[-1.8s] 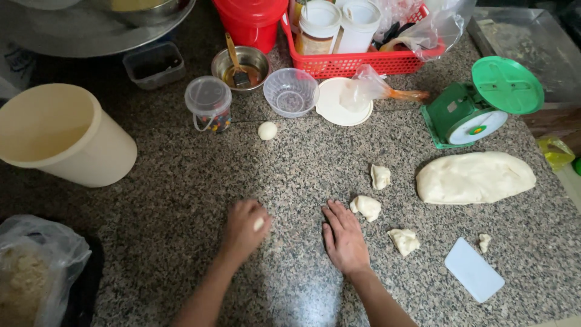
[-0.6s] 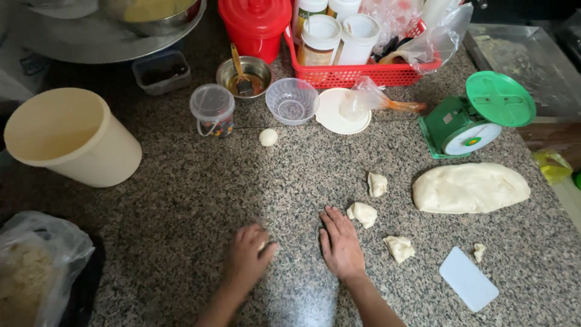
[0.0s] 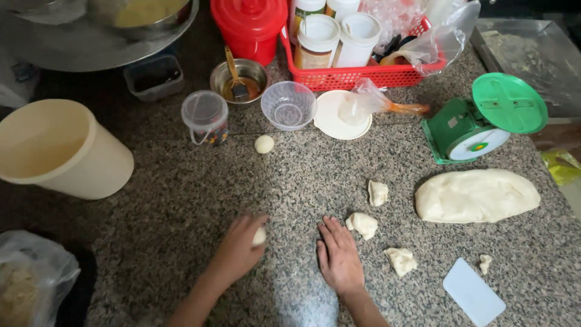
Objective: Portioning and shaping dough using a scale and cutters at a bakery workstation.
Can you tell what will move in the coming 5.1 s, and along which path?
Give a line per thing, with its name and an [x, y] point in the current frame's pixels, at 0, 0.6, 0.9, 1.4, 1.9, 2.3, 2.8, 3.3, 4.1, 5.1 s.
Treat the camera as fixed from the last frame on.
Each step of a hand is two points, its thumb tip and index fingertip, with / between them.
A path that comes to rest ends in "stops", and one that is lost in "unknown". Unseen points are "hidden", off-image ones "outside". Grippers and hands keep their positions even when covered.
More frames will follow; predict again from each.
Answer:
small dough ball: [258, 236] [286, 145] stops
dough portion: [362, 225] [362, 225] [362, 225] [348, 221] [308, 231] [308, 227] [313, 230] [297, 232] hidden hidden
left hand: [260, 247]/[268, 217] [294, 162]/[294, 144] [247, 244]/[242, 225] [235, 257]/[230, 238] [300, 229]/[295, 213] [305, 203]/[309, 206] [301, 217]/[308, 214] [283, 225]/[277, 222] [310, 219]/[300, 223] [294, 243]/[290, 247]
right hand: [318, 243]/[321, 225] [318, 244]/[320, 225] [331, 240]/[341, 222] [345, 228]/[352, 215] [311, 224]/[308, 225] [326, 237]/[314, 223] [319, 227]/[317, 218] [333, 234]/[344, 217] [333, 238]/[341, 220] [335, 240]/[343, 222]

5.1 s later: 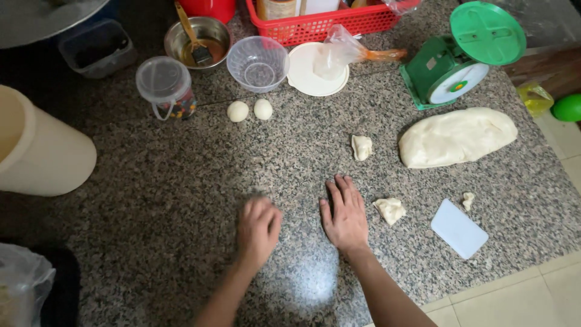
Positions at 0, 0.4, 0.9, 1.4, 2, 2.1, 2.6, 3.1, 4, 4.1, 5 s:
dough portion: hidden hidden hidden hidden [244, 202] [256, 205] hidden hidden [256, 237] [244, 222] [250, 236]
left hand: [279, 211]/[276, 215] [285, 200]/[279, 208] [283, 213]/[277, 219] [278, 228]/[274, 229] [257, 192]/[249, 195] [268, 194]/[264, 198] [283, 216]/[275, 220] [285, 233]/[277, 234] [269, 233]/[266, 231] [259, 213]/[247, 213] [258, 245]/[251, 211]

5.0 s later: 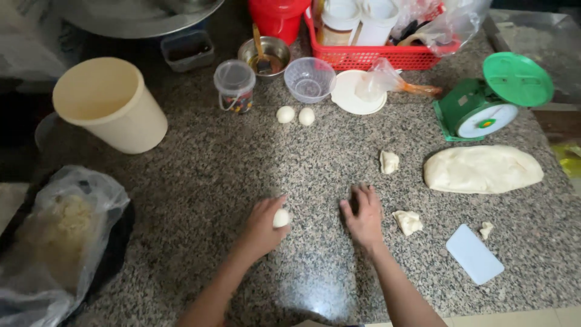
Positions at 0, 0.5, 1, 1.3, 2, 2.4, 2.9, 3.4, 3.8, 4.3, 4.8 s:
dough portion: [281, 218] [333, 197] [318, 199] [295, 177] [285, 130] stops
dough portion: [409, 222] [409, 222] [409, 222] [409, 222] [406, 221] [316, 211] [317, 202] hidden hidden hidden hidden
left hand: [286, 227]/[285, 197] [328, 205]/[332, 181] [321, 216]/[327, 175] [302, 186]/[295, 156] [286, 163]/[270, 135] [277, 201]/[266, 179] [322, 189]/[319, 191] [326, 192]/[316, 195] [314, 177]/[305, 179] [308, 182]/[306, 187] [317, 199]/[311, 201]
right hand: [339, 201]/[352, 189] [338, 202]/[340, 181] [323, 197]/[341, 170] [330, 192]/[348, 175] [405, 226]/[417, 221] [316, 213]/[320, 201] [370, 198]/[383, 184] stops

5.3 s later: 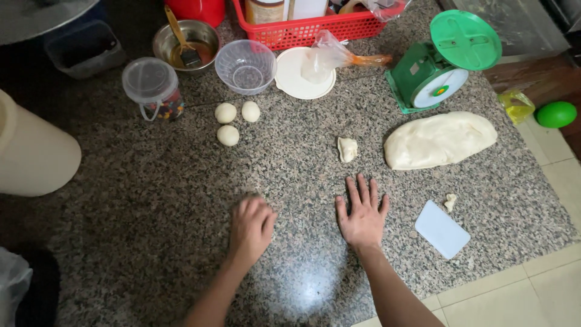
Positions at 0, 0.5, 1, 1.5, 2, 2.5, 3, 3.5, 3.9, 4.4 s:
dough portion: hidden hidden [251, 222] [243, 219] [233, 210] [232, 205] [241, 216] [239, 239] [253, 160] [252, 133]
left hand: [277, 212]/[270, 217] [270, 212]/[263, 218] [263, 218]/[257, 219] [255, 213]/[249, 217] [248, 203]/[237, 206] [245, 195]/[238, 198] [253, 208]/[247, 208] [252, 241]/[248, 227] [260, 167]/[262, 136] [244, 193]/[244, 172]

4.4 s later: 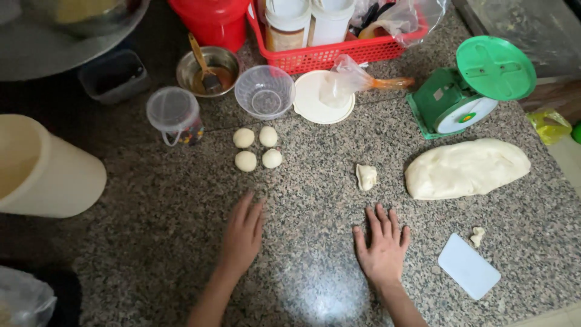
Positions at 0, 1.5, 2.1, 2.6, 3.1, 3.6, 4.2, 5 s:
dough portion: [366, 176] hidden [264, 210] [269, 214] [274, 220] [268, 235] [260, 253] [253, 239]
left hand: [260, 219]/[260, 199] [284, 249]/[279, 242] [280, 200]/[266, 196] [281, 204]/[274, 206] [288, 210]/[280, 213] [284, 218]/[280, 223] [268, 247]/[268, 247] [286, 242]/[277, 253]

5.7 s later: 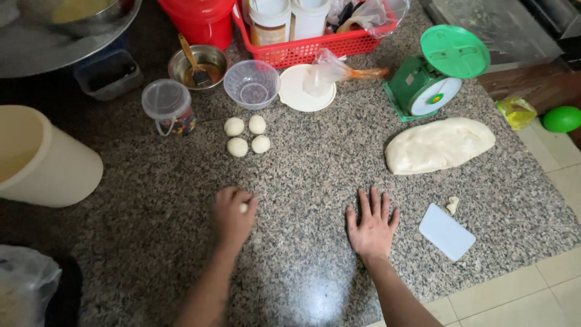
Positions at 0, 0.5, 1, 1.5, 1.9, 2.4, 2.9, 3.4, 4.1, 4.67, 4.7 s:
dough portion: [242, 208] [252, 215] [247, 232] [241, 250] [278, 138] [277, 116] [292, 117] stops
tiny dough scrap: [452, 205] [452, 205] [452, 205] [452, 205] [452, 205] [452, 205] [452, 205] [452, 205] [388, 213] hidden hidden
pale blue plastic dough scraper: [447, 232] [447, 232] [447, 232] [447, 232] [447, 232] [447, 232] [447, 232] [428, 216] [317, 221] [382, 188] [395, 177]
left hand: [255, 199]/[248, 201] [265, 207]/[258, 210] [276, 230]/[268, 230] [254, 258]/[252, 234] [285, 150]/[284, 123] [291, 146]/[288, 123] [315, 231]/[302, 216] [428, 222]/[393, 209] [305, 222]/[297, 221] [378, 180]/[350, 177] [395, 172]/[365, 168]
right hand: [349, 209]/[363, 191] [348, 210]/[363, 192] [348, 208]/[363, 190] [346, 209]/[361, 193] [347, 211]/[361, 192] [346, 216]/[360, 197] [383, 205]/[385, 193] [437, 223]/[440, 207] [385, 219]/[371, 202] [441, 186]/[435, 174] [449, 178]/[446, 167]

